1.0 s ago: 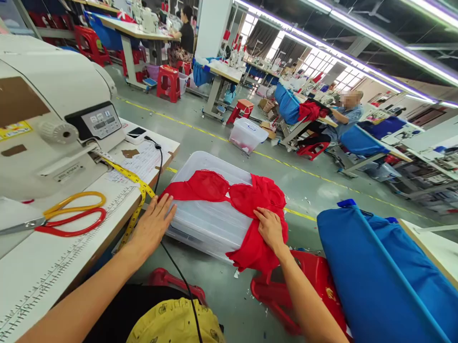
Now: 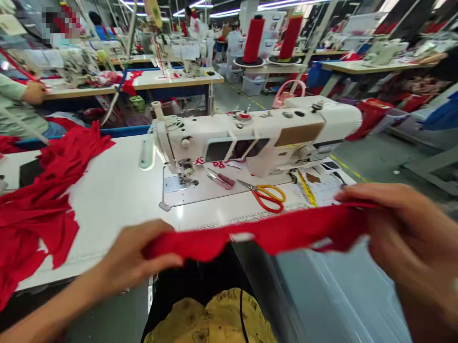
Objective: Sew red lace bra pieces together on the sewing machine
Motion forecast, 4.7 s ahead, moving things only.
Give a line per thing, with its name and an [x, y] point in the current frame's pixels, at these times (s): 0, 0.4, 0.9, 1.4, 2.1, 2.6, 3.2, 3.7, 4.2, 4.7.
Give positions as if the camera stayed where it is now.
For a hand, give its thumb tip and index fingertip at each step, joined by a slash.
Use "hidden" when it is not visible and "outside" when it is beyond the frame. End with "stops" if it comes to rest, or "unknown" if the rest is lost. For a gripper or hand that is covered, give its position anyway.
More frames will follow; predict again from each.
red lace bra: [242, 238] [168, 205] [172, 205] [173, 205] [169, 201] [173, 204] stops
left hand: [178, 257]/[173, 245] [123, 251]/[128, 239] [167, 215]/[169, 200] [164, 217]/[171, 205] [161, 209]/[170, 203] [168, 213]/[174, 202] [168, 212]/[174, 200] [167, 213]/[177, 204] stops

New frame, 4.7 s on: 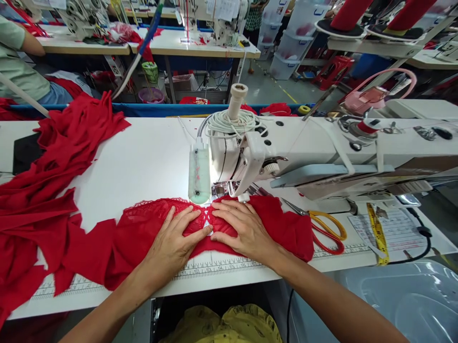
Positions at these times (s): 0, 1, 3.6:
left hand: [198, 237]/[211, 228] [198, 236]/[201, 227] outside
right hand: [212, 235]/[212, 214] [213, 233]/[210, 225] [292, 287]/[274, 281]

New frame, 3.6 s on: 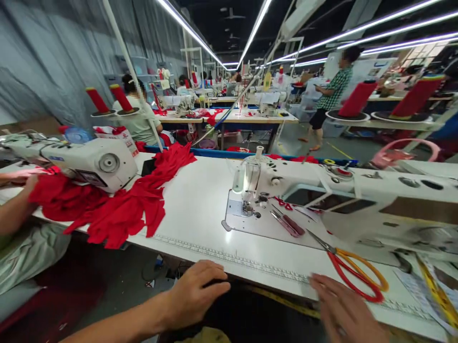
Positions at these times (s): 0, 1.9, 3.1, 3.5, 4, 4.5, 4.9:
red fabric bra band: hidden [244, 247] [232, 252] stops
left hand: [218, 289]/[232, 290] [179, 235]/[170, 226] [230, 267]/[232, 256] [229, 269]/[233, 262] [224, 269]/[231, 261] [222, 269]/[230, 261] [222, 266]/[230, 259]
right hand: [303, 288]/[285, 271] [285, 259]/[280, 272] [242, 261]/[234, 253] [241, 271]/[233, 257] [239, 266]/[234, 251] stops

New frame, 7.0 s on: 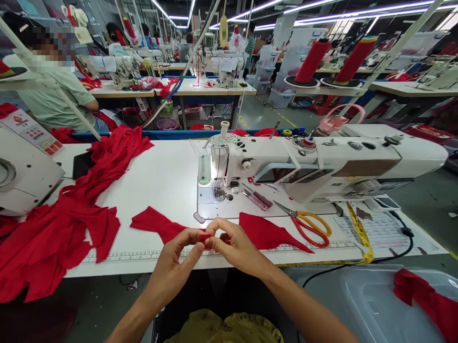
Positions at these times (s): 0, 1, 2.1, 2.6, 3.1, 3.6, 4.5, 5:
red fabric bra band: [206, 237] [193, 239] [197, 231] [196, 232] [193, 235] [195, 235] [206, 231] [212, 225]
small thread snips: [256, 200] [256, 200] [252, 194] [226, 220] [201, 227] [219, 220] [267, 205] [267, 205]
left hand: [202, 239]/[207, 238] [192, 236]/[191, 238] [188, 227]/[187, 226] [189, 224]/[190, 227] [191, 227]/[192, 231] [190, 230]/[191, 234] [154, 240]/[155, 219] [209, 256]/[212, 231]
right hand: [202, 238]/[211, 241] [193, 236]/[196, 240] [256, 203]/[248, 200] [228, 219]/[227, 230] [194, 233]/[203, 243] [214, 220]/[221, 233] [268, 241]/[258, 232] [226, 243]/[217, 236]

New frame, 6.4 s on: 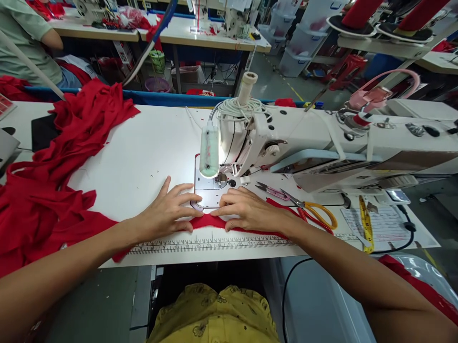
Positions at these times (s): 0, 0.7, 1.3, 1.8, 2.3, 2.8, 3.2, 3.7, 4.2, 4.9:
red fabric bra band: [207, 220] [207, 222] [205, 223] [209, 223] [209, 221] [207, 220] [207, 221] [209, 217] [210, 202] [207, 202]
left hand: [193, 228]/[201, 218] [189, 231]/[200, 217] [185, 233]/[200, 214] [188, 234]/[201, 216] [188, 233]/[201, 216] [185, 234]/[201, 215] [165, 239]/[178, 227] [153, 235]/[157, 217] [152, 216]/[156, 203] [151, 211]/[155, 203]
right hand: [222, 230]/[213, 217] [226, 231]/[213, 216] [227, 229]/[214, 214] [227, 232]/[212, 214] [227, 232]/[212, 214] [226, 231]/[213, 214] [265, 231]/[250, 219] [284, 231]/[273, 222] [288, 228]/[273, 221] [290, 224]/[275, 218]

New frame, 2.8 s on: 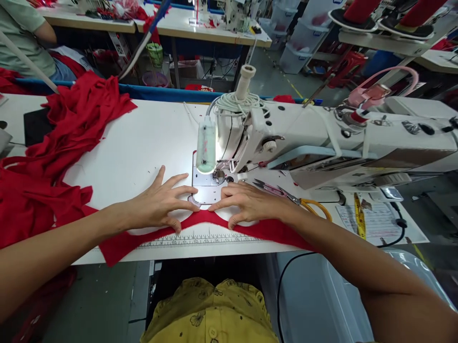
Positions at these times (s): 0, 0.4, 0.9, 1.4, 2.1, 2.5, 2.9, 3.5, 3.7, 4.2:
red fabric bra band: [205, 216] [204, 217] [207, 213] [207, 199] [205, 199] [206, 198] [205, 195] [151, 152] [148, 141] [138, 142]
left hand: [182, 229]/[198, 211] [162, 234]/[175, 222] [150, 230]/[154, 213] [149, 212]/[153, 199] [148, 207]/[152, 199] [150, 209]/[153, 200] [148, 205]/[152, 201] [123, 151]/[121, 149] [128, 149]/[120, 141] [84, 136]/[88, 137]
right hand: [223, 226]/[211, 210] [261, 227]/[246, 215] [280, 227]/[269, 218] [283, 224]/[269, 217] [285, 220]/[271, 214] [285, 220]/[270, 214] [253, 219]/[236, 216] [152, 171]/[134, 166] [171, 196]/[144, 192] [181, 201]/[164, 203]

